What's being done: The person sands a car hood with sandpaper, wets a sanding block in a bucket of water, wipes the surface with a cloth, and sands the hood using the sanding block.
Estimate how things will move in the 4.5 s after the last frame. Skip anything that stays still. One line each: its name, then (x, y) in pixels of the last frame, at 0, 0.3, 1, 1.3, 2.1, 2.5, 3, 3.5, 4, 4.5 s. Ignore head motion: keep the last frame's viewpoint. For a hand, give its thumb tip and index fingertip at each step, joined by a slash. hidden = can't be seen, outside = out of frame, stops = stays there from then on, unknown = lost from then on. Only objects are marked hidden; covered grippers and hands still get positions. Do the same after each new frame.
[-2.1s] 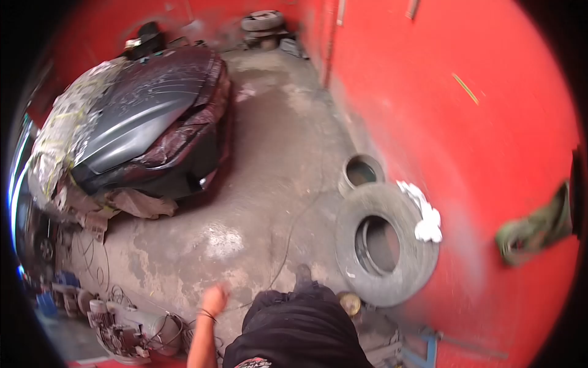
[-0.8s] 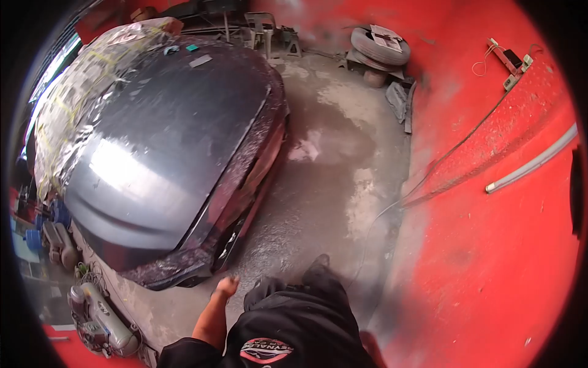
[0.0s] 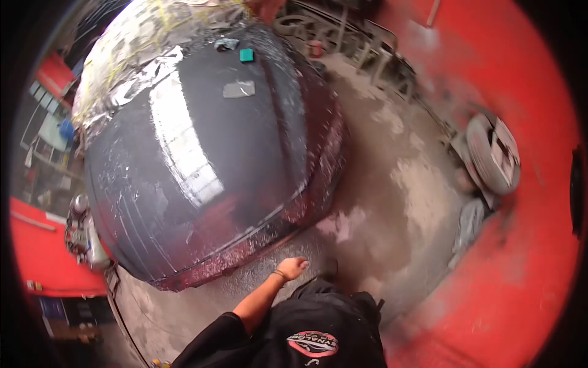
yellow-backed grey sandpaper: (239, 89) (239, 89) (239, 89) (235, 95) (195, 100) (179, 103) (160, 115) (158, 142) (166, 175) (223, 112)
blue-grey wet cloth: (226, 44) (226, 44) (226, 44) (226, 44) (216, 54) (205, 63) (224, 44) (224, 44) (223, 43) (223, 39)
left hand: (308, 264)/(305, 262) (337, 207)/(336, 209) (310, 93)/(298, 88) (258, 79)/(240, 78) (211, 89)/(195, 95) (189, 89)/(176, 94) (167, 102)/(155, 106) (163, 128)/(151, 136) (171, 157)/(159, 168) (232, 97)/(215, 100)
right hand: (377, 335)/(375, 334) (408, 270)/(406, 274) (354, 47)/(349, 44) (296, 43)/(287, 39) (215, 55)/(215, 54) (198, 64)/(205, 63) (224, 45)/(218, 43) stops

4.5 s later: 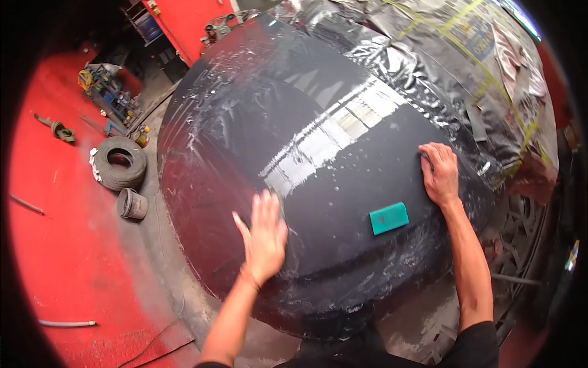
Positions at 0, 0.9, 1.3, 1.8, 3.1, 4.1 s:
yellow-backed grey sandpaper: (271, 210) (392, 201) (317, 250) (318, 248) (307, 276) (349, 273)
blue-grey wet cloth: (428, 158) (441, 186) (441, 185) (444, 192) (442, 198) (442, 198)
left hand: (282, 225)/(273, 197) (402, 226)/(400, 198) (281, 267)/(263, 250) (307, 268)/(282, 263) (302, 295)/(292, 296) (321, 284)/(325, 280)
right hand: (425, 157)/(423, 147) (438, 185)/(442, 170) (439, 184)/(441, 172) (439, 192)/(447, 174) (337, 299)/(314, 291) (346, 276)/(329, 264)

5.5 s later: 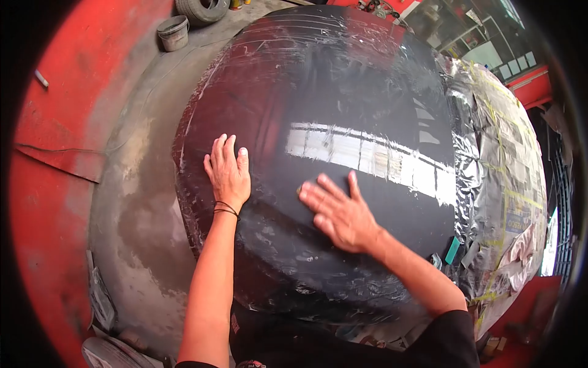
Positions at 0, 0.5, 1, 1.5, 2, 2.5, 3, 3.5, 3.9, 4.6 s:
yellow-backed grey sandpaper: (312, 195) (307, 183) (322, 149) (312, 174) (340, 158) (302, 156) hidden hidden hidden (315, 165)
right hand: (318, 215)/(303, 193) (310, 204)/(301, 177) (319, 172)/(315, 146) (295, 195)/(304, 168) (332, 173)/(336, 148) (296, 176)/(299, 151) (288, 131)/(305, 113) (290, 137)/(310, 121) (300, 165)/(320, 149) (291, 177)/(311, 157)

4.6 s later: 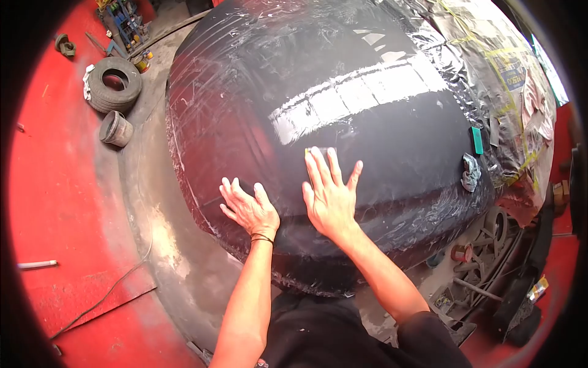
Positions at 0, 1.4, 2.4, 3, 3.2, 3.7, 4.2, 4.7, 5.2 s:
yellow-backed grey sandpaper: (319, 158) (304, 154) (308, 154) (301, 161) (297, 142) (297, 167) (287, 146) (323, 130) (320, 133)
right hand: (307, 182)/(310, 154) (308, 177)/(299, 150) (301, 182)/(303, 152) (293, 187)/(294, 154) (288, 168)/(291, 137) (295, 192)/(291, 164) (289, 165)/(280, 142) (318, 152)/(315, 129) (315, 165)/(313, 139)

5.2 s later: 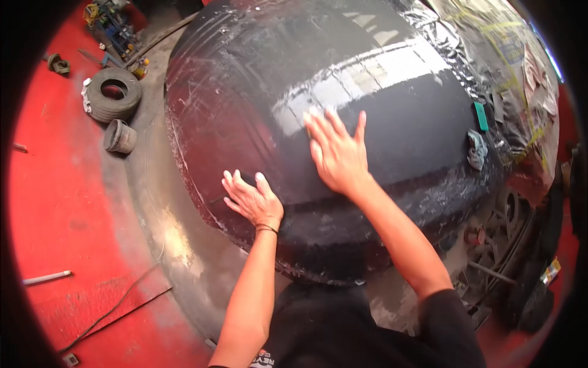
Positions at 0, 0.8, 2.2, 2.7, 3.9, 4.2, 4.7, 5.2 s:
yellow-backed grey sandpaper: (315, 118) (310, 124) (300, 145) (341, 166) (297, 160) (297, 187) (310, 181) (323, 175)
right hand: (314, 150)/(309, 124) (306, 146)/(304, 120) (318, 153)/(292, 150) (364, 173)/(337, 172) (316, 166)/(289, 163) (314, 195)/(287, 189) (306, 210)/(280, 202) (344, 184)/(319, 176)

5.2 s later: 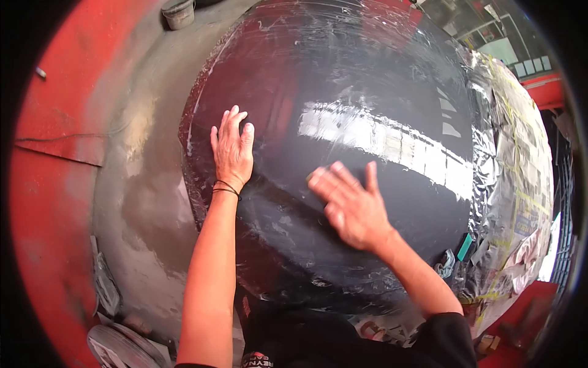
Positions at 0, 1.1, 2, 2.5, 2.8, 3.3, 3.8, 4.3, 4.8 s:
yellow-backed grey sandpaper: (322, 182) (339, 96) hidden hidden hidden hidden (366, 95) (367, 97) (325, 193)
blue-grey wet cloth: (445, 264) (445, 262) (425, 158) (440, 231) stops
left hand: (248, 126)/(243, 112) (351, 111)/(342, 87) (362, 157)/(355, 125) (361, 206)/(363, 173) (345, 153)/(344, 120) (362, 178)/(371, 146) (368, 114)/(376, 95) (368, 115)/(377, 96) (307, 226)/(333, 203)
right hand: (332, 205)/(316, 180) (443, 256)/(453, 251) (418, 140)/(413, 154) (437, 227)/(442, 223) stops

